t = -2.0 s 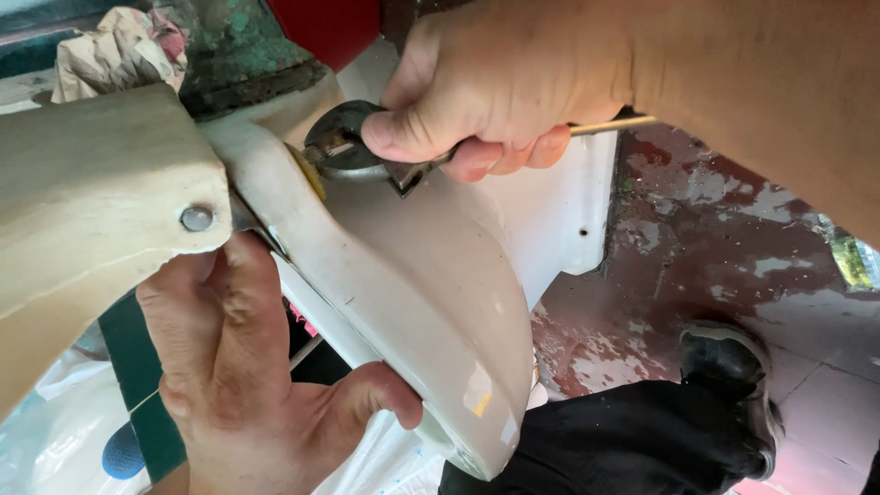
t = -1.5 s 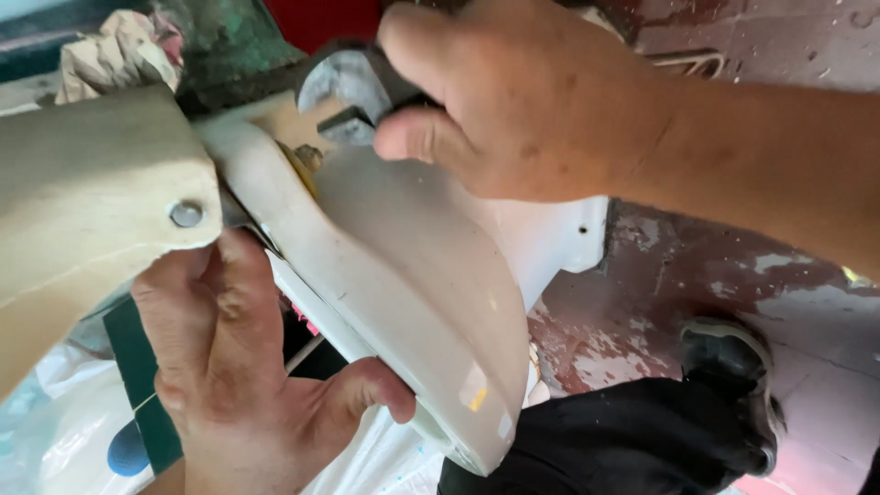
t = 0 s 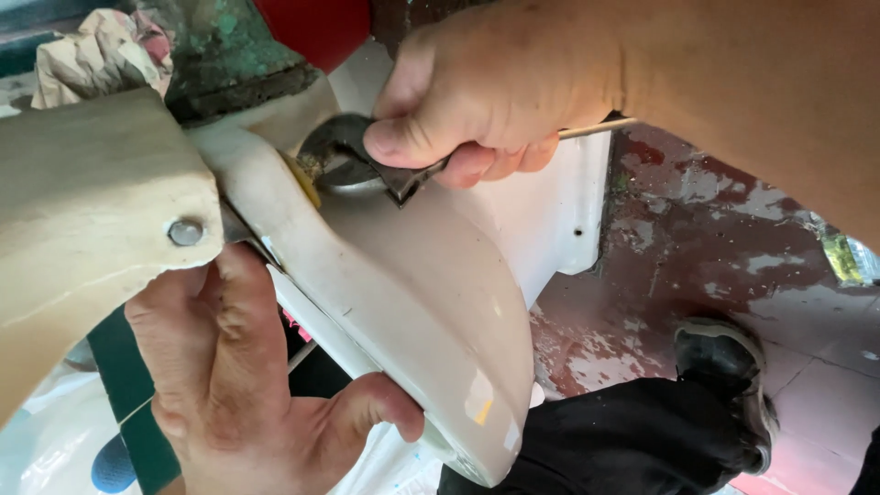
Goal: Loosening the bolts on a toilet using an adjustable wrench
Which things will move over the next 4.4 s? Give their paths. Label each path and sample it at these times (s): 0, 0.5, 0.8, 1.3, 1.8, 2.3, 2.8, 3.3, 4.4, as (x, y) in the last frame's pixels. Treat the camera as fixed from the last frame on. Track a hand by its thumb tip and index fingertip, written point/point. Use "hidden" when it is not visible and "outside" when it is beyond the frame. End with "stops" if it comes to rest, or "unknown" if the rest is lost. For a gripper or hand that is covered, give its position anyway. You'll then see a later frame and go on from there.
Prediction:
dark steel adjustable wrench: (419, 173) (429, 159) (404, 173) (404, 93) (442, 141) (460, 147) (424, 159) (399, 118) (435, 158)
left hand: (438, 401)/(226, 251) (443, 406)/(230, 248) (442, 387)/(233, 243) (424, 386)/(228, 239) (439, 410)/(225, 239) (440, 409)/(227, 250) (432, 414)/(231, 250) (431, 398)/(236, 244) (440, 399)/(234, 245)
right hand: (378, 154)/(476, 148) (363, 146)/(468, 135) (367, 147)/(478, 146) (389, 131)/(472, 120) (403, 119)/(471, 166) (422, 139)/(443, 184) (397, 146)/(466, 143) (391, 170)/(484, 120) (399, 142)/(470, 150)

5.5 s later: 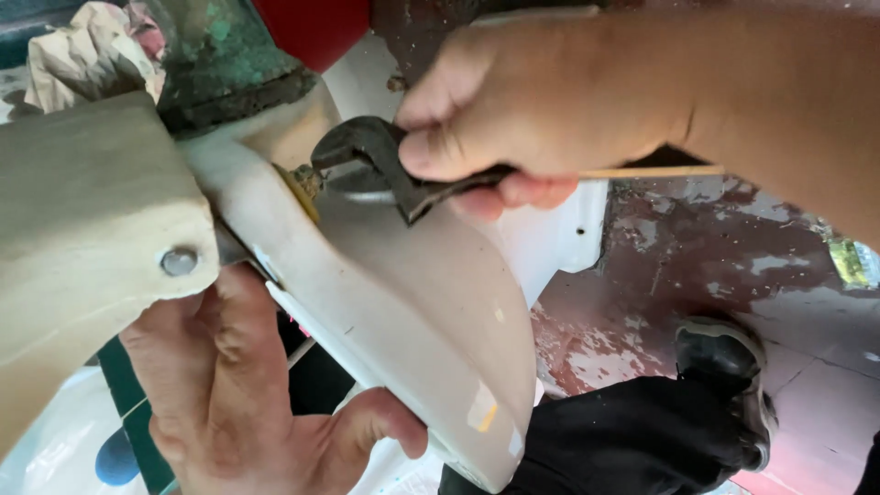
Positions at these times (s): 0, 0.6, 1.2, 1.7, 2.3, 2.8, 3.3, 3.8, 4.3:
dark steel adjustable wrench: (440, 188) (442, 147) (411, 191) (384, 153) (434, 172) (418, 174) (384, 149) (427, 191) (434, 168)
left hand: (442, 415)/(227, 269) (427, 433)/(224, 283) (422, 422)/(223, 270) (422, 405)/(222, 274) (431, 425)/(219, 278) (428, 431)/(217, 280) (416, 408)/(219, 270) (428, 405)/(220, 274) (426, 429)/(224, 277)
right hand: (403, 160)/(457, 207) (402, 150)/(422, 216) (385, 164)/(477, 164) (377, 209)/(440, 152) (392, 154)/(448, 190) (384, 156)/(460, 161) (377, 214)/(438, 161) (404, 164)/(475, 187) (387, 154)/(477, 165)

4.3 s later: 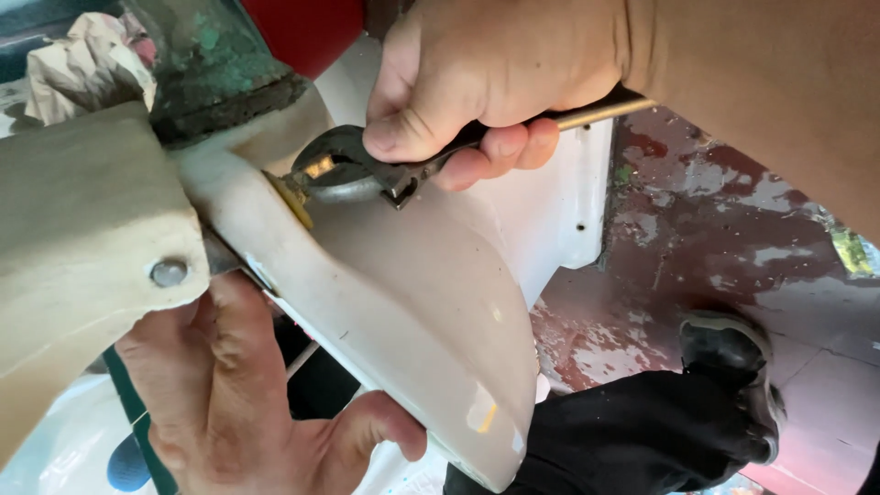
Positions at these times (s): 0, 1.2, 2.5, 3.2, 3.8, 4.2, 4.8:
dark steel adjustable wrench: (429, 165) (421, 173) (359, 133) (430, 163) (350, 126) (379, 113) (422, 170)
small brass nut: (297, 183) (280, 172) (278, 163) (303, 168) (290, 169) (279, 164) (302, 166)
left hand: (430, 428)/(218, 282) (436, 430)/(194, 275) (411, 423)/(194, 260) (435, 421)/(207, 267) (427, 434)/(215, 265) (430, 426)/(207, 263) (445, 436)/(223, 272)
right hand: (381, 153)/(472, 161) (382, 156)/(468, 170) (365, 197)/(437, 139) (382, 140)/(487, 165) (362, 148)/(434, 177) (376, 170)/(436, 130) (380, 141)/(495, 169)

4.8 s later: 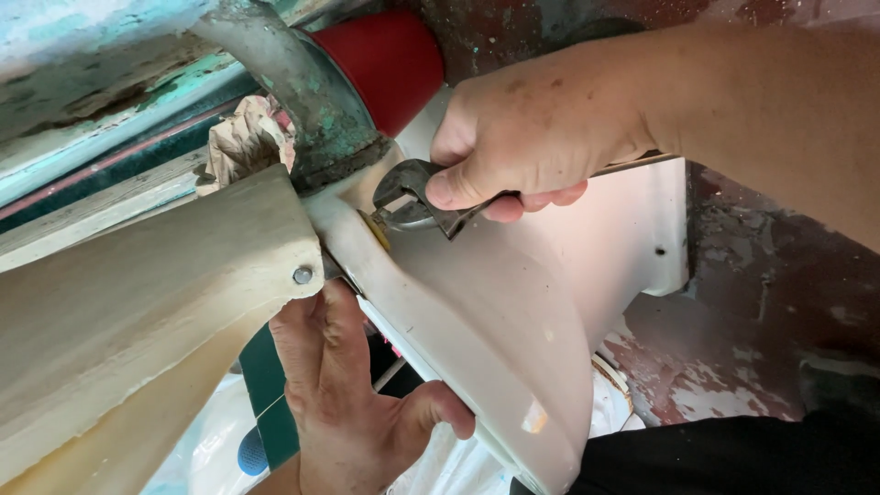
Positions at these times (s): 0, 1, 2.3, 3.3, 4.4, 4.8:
dark steel adjustable wrench: (462, 216) (431, 191) (457, 214) (443, 205) (427, 181) (434, 189)
right hand: (433, 197)/(516, 214) (438, 216)/(499, 212) (436, 202)/(487, 216) (455, 204)/(520, 222) (436, 210)/(469, 173) (439, 205)/(506, 213)

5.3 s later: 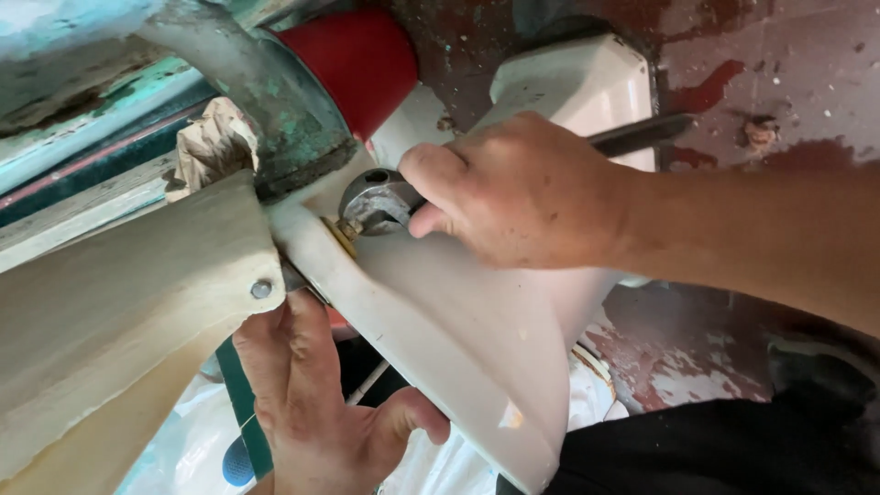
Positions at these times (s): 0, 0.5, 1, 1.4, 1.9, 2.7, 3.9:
dark steel adjustable wrench: (404, 193) (410, 196) (420, 159) (430, 237) (437, 222) (434, 232) (412, 205)
left hand: (452, 419)/(293, 296) (456, 425)/(306, 300) (456, 416)/(301, 295) (467, 407)/(299, 299) (472, 406)/(299, 293) (465, 413)/(305, 294) (466, 411)/(306, 293)
right hand: (414, 229)/(456, 190) (415, 221)/(478, 219) (420, 197)/(467, 161) (427, 222)/(500, 226) (406, 206)/(476, 214) (414, 214)/(492, 228) (422, 219)/(480, 229)

